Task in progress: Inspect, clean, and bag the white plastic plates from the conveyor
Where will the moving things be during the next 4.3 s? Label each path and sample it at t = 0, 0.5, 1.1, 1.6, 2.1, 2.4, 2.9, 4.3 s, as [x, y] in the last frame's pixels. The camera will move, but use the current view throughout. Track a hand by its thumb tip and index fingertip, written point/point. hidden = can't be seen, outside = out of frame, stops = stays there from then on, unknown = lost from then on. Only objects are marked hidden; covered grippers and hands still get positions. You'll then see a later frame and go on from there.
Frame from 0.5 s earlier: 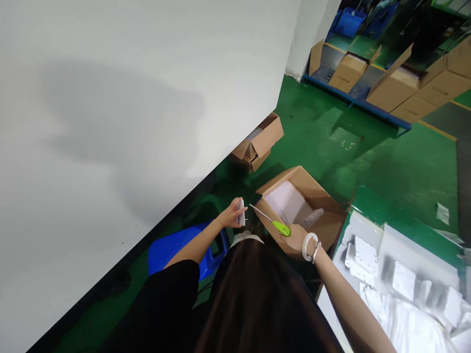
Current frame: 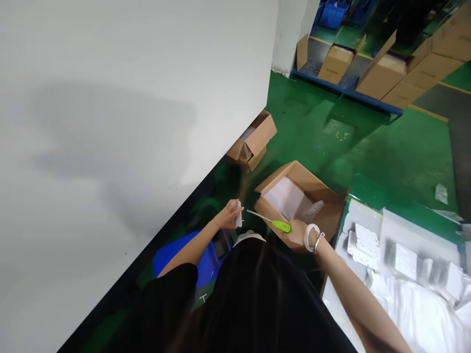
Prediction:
white plastic plate: [238, 214] [236, 210] [236, 210] [229, 209] [231, 207] [233, 205] [309, 188] hidden
green air blow gun: hidden hidden [271, 244] [266, 245] [262, 243] [267, 241] [305, 249] [326, 338]
left hand: [236, 224]/[243, 208] [239, 220]/[238, 201] [230, 201]/[237, 206] [223, 201]/[232, 205] unknown

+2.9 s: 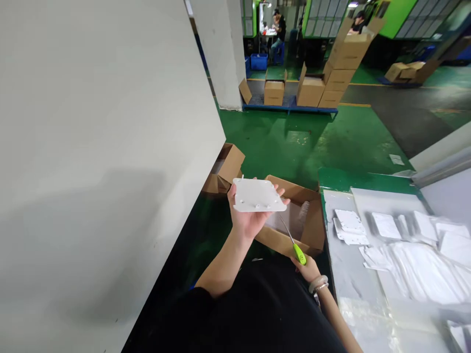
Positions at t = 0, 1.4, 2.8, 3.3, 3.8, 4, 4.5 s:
white plastic plate: [258, 195] hidden outside outside outside outside outside
green air blow gun: [299, 253] [349, 338] hidden [378, 324] [378, 319] stops
right hand: [292, 258]/[295, 263] [334, 329]/[336, 333] unknown

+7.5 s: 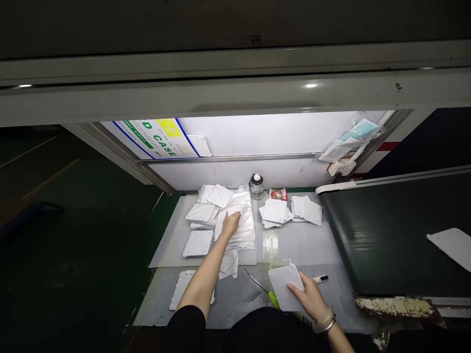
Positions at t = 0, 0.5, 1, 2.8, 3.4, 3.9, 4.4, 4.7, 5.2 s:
white plastic plate: [287, 287] [291, 264] [290, 262] [279, 250] [280, 243] [276, 253] [272, 262] [275, 264] [275, 259]
clear plastic bag: [238, 216] [246, 232] [267, 242] [268, 243] [268, 233] [280, 259] [277, 265] [279, 264] [282, 256]
left hand: [240, 218]/[237, 215] [265, 249]/[262, 246] [278, 252]/[275, 250] [285, 246]/[282, 240] [303, 262]/[305, 245] [315, 291]/[320, 272] [261, 261]/[265, 260] [260, 257]/[263, 258] [252, 241]/[255, 239]
right hand: [289, 285]/[286, 276] [295, 261]/[296, 256] [297, 259]/[295, 261] [279, 258]/[278, 264] [278, 254]/[277, 250] unknown

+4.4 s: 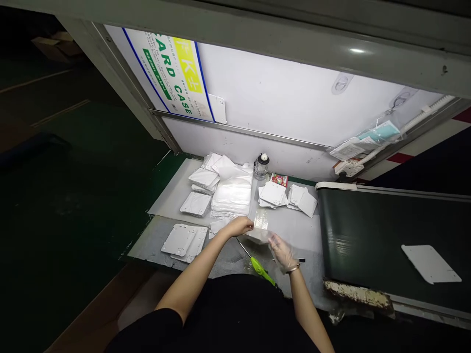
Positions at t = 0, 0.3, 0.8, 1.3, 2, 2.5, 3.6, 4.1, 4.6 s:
white plastic plate: [259, 233] [262, 234] [264, 229] [262, 234] [261, 245] [272, 238] [260, 222] [242, 232] [197, 202]
clear plastic bag: [263, 236] [266, 234] [271, 228] [269, 233] [263, 245] [273, 238] [260, 222] [242, 232] [197, 202]
left hand: [250, 230]/[254, 230] [250, 226]/[252, 228] [246, 211]/[249, 210] [247, 211]/[248, 214] [251, 235]/[250, 234] [268, 237]/[267, 237] [268, 243]/[263, 244] [235, 231]/[235, 220] [192, 197]/[190, 197]

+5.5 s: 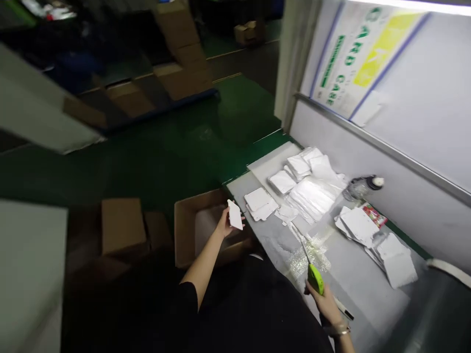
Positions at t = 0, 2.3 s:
green air blow gun: [315, 277] [222, 284]
right hand: [309, 282]/[312, 291] [233, 288]/[235, 282]

